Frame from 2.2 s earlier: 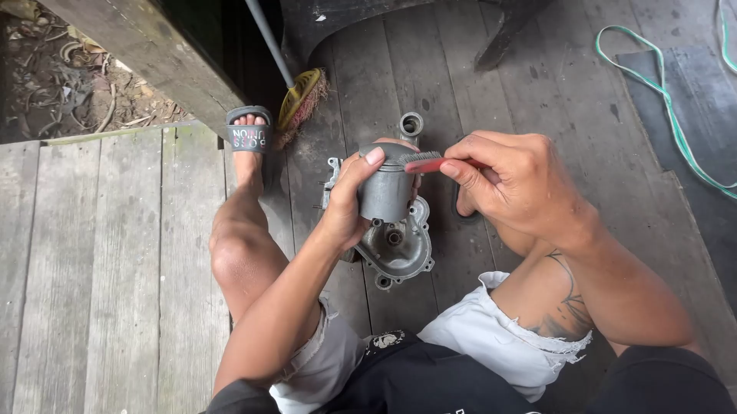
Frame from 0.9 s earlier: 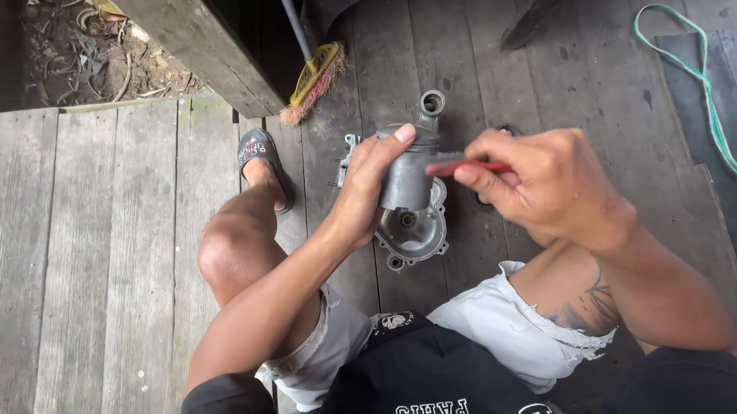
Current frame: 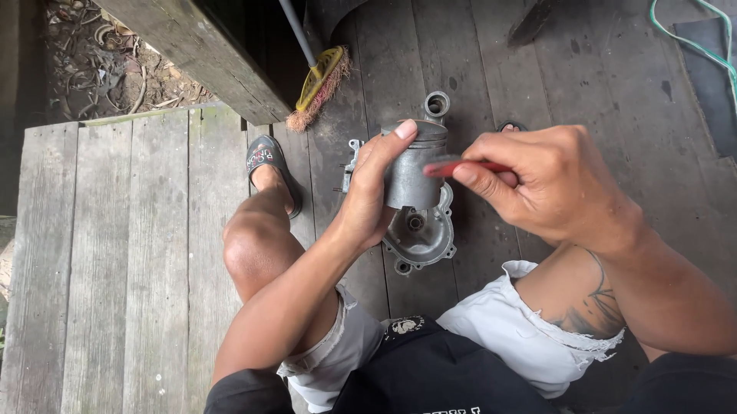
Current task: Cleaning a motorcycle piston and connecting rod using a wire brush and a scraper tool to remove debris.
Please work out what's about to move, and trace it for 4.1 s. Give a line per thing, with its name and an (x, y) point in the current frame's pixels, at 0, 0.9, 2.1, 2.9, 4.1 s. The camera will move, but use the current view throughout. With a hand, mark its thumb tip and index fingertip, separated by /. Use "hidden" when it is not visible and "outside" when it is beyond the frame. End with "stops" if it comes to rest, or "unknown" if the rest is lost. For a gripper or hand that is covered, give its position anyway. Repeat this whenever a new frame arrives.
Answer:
small red-handled brush: (461, 168) (457, 170) (440, 204) (476, 161) (494, 169)
left hand: (403, 131)/(433, 148) (399, 130)/(432, 146) (406, 131)/(445, 136) (405, 141)/(446, 144) (442, 198)/(442, 144)
right hand: (455, 173)/(457, 169) (454, 175)/(455, 176) (443, 212)/(442, 211) (469, 167)/(467, 171) (481, 179)/(478, 175)

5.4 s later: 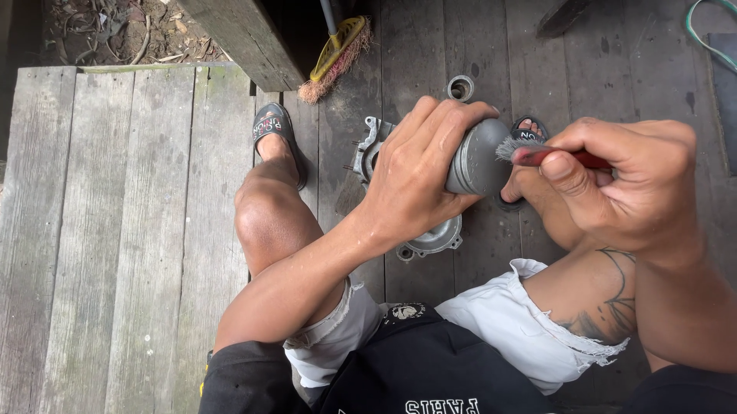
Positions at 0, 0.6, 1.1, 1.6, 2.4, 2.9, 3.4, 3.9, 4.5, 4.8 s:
grey metal piston: (470, 159) (474, 176) (470, 167) (470, 170) (484, 180) (475, 178) (465, 194) (459, 200) (481, 193) (469, 185)
small red-handled brush: (544, 155) (517, 173) (491, 225) (502, 181) (523, 174) (506, 171) (519, 189) (527, 201) (518, 218) (508, 200)
left hand: (494, 177)/(491, 113) (495, 182)/(496, 129) (492, 175)/(488, 118) (495, 173)/(483, 124) (499, 180)/(501, 133) (494, 174)/(490, 131) (487, 180)/(474, 142) (485, 185)/(467, 153) (505, 176)/(498, 145) (496, 176)/(481, 136)
right hand: (521, 168)/(528, 162) (512, 177)/(512, 179) (486, 231)/(519, 236) (504, 190)/(510, 201) (525, 175)/(518, 179) (508, 177)/(519, 195) (519, 200)/(513, 192) (529, 212)/(527, 197) (516, 215)/(511, 215) (507, 199)/(512, 202)

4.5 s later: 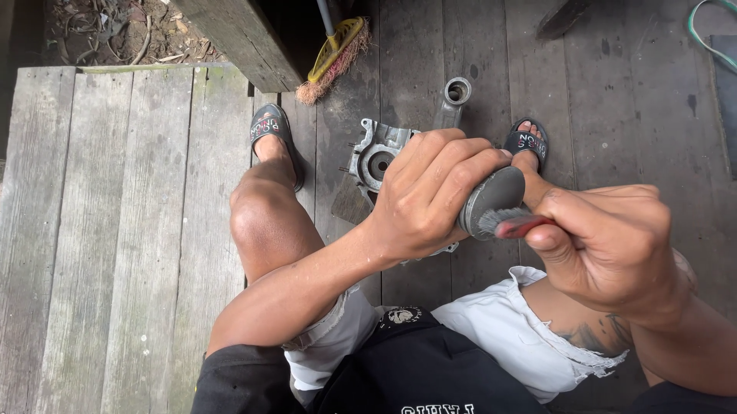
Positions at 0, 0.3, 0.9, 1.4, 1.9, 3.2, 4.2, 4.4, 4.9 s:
grey metal piston: (484, 200) (471, 192) (458, 183) (464, 181) (464, 178) (447, 166) (468, 182) (465, 187) (461, 194)
small red-handled brush: (521, 227) (510, 207) (533, 191) (509, 198) (487, 195) (509, 184) (495, 182) (496, 187) (512, 196)
left hand: (507, 184)/(501, 153) (499, 183)/(485, 143) (482, 180)/(462, 132) (483, 179)/(475, 132) (492, 174)/(474, 130) (468, 173)/(454, 122) (484, 181)/(479, 133) (483, 182)/(477, 139) (486, 187)/(472, 147)
right hand: (519, 224)/(513, 223) (509, 206)/(514, 209) (534, 190)/(563, 218) (508, 205)/(511, 205) (489, 194)/(513, 204) (504, 188)/(507, 194) (502, 179)/(507, 183) (509, 186)/(508, 181) (517, 192)/(530, 211)

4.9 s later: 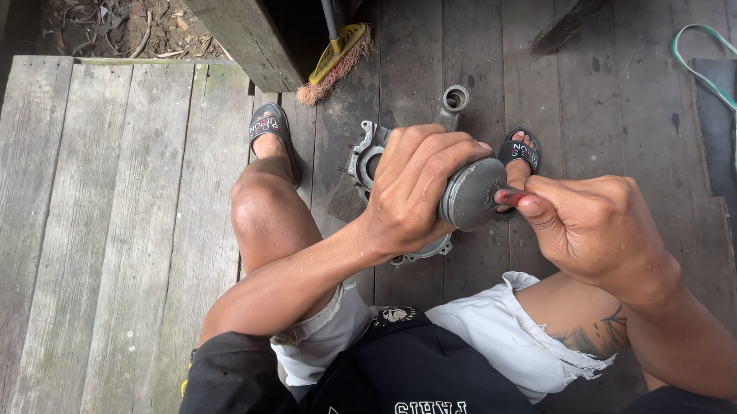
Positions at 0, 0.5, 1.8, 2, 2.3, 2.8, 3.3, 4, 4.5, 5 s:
grey metal piston: (468, 193) (463, 185) (461, 167) (462, 165) (462, 167) (455, 160) (468, 184) (467, 167) (475, 171) (473, 168)
small red-handled brush: (514, 198) (543, 145) (465, 206) (441, 240) (489, 198) (498, 151) (541, 73) (478, 192) (498, 177) (538, 109)
left hand: (490, 188)/(481, 147) (488, 182)/(472, 137) (497, 196)/(470, 123) (475, 165)/(469, 121) (488, 170)/(472, 122) (474, 167)/(464, 118) (507, 190)/(479, 135) (473, 169)/(475, 124) (484, 170)/(488, 125) (474, 170)/(481, 121)
right hand: (519, 194)/(531, 213) (550, 156)/(553, 165) (474, 206)/(494, 220) (447, 242)/(479, 254) (496, 203)/(482, 201) (505, 156)/(486, 159) (557, 77)/(560, 125) (486, 200)/(493, 219) (510, 184)/(493, 189) (554, 112)/(570, 166)

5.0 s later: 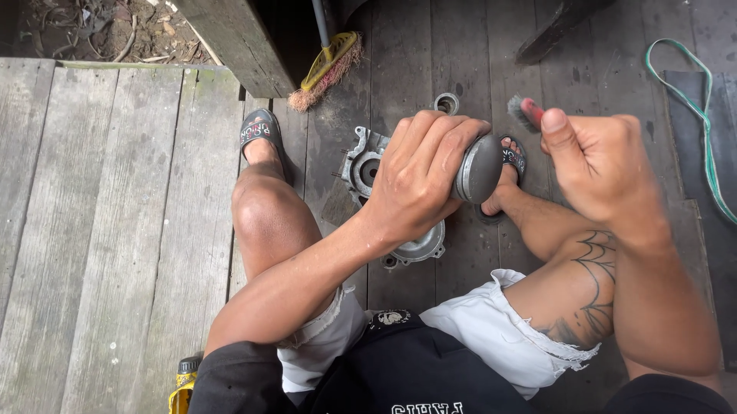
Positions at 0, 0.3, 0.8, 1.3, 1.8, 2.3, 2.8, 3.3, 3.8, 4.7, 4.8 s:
grey metal piston: (472, 168) (473, 171) (472, 172) (468, 168) (463, 177) (471, 193) (468, 179) (469, 172) (476, 177) (481, 184) (473, 172)
small red-handled brush: (532, 113) (503, 145) (490, 179) (488, 202) (496, 207) (523, 145) (522, 184) (505, 182) (496, 163) (494, 150) (500, 152)
left hand: (472, 170)/(482, 123) (473, 157)/(479, 125) (467, 153)/(478, 128) (471, 178)/(482, 127) (481, 183)/(477, 135) (500, 188)/(489, 146) (488, 185)/(483, 140) (476, 186)/(480, 131) (473, 185)/(485, 135) (472, 194)/(489, 142) (479, 194)/(480, 127)
right hand: (548, 116)/(561, 167) (511, 154)/(499, 179) (504, 186)/(488, 204) (506, 205)/(511, 218) (512, 212)/(498, 216) (540, 151)/(530, 151) (538, 190)/(520, 193) (519, 190)/(497, 197) (508, 165)/(527, 199) (509, 156)/(529, 198) (512, 158)/(527, 202)

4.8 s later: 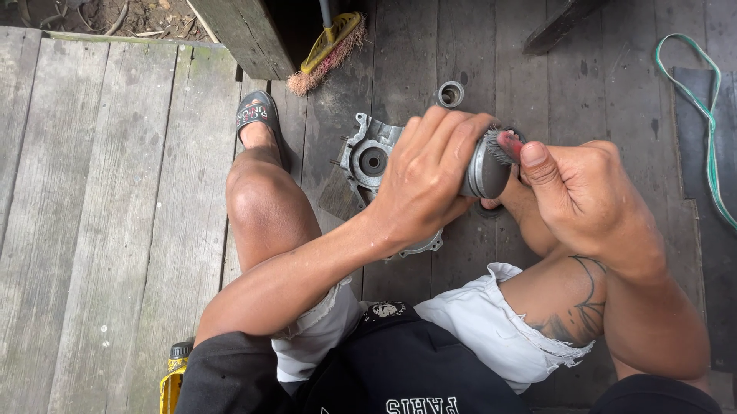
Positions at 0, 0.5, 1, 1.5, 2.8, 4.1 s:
grey metal piston: (481, 166) (451, 136) (457, 142) (459, 150) (458, 152) (437, 153)
small red-handled brush: (510, 146) (503, 157) (483, 158) (513, 120) (524, 144) (483, 136)
left hand: (486, 189)/(492, 118) (463, 154)/(458, 89) (465, 170)/(471, 100) (469, 174)/(474, 113) (473, 177)/(473, 116) (445, 184)/(453, 115)
right hand: (523, 153)/(535, 199) (518, 161)/(502, 201) (501, 164)/(477, 168) (534, 118)/(544, 179) (524, 139)/(519, 138) (475, 141)/(480, 129)

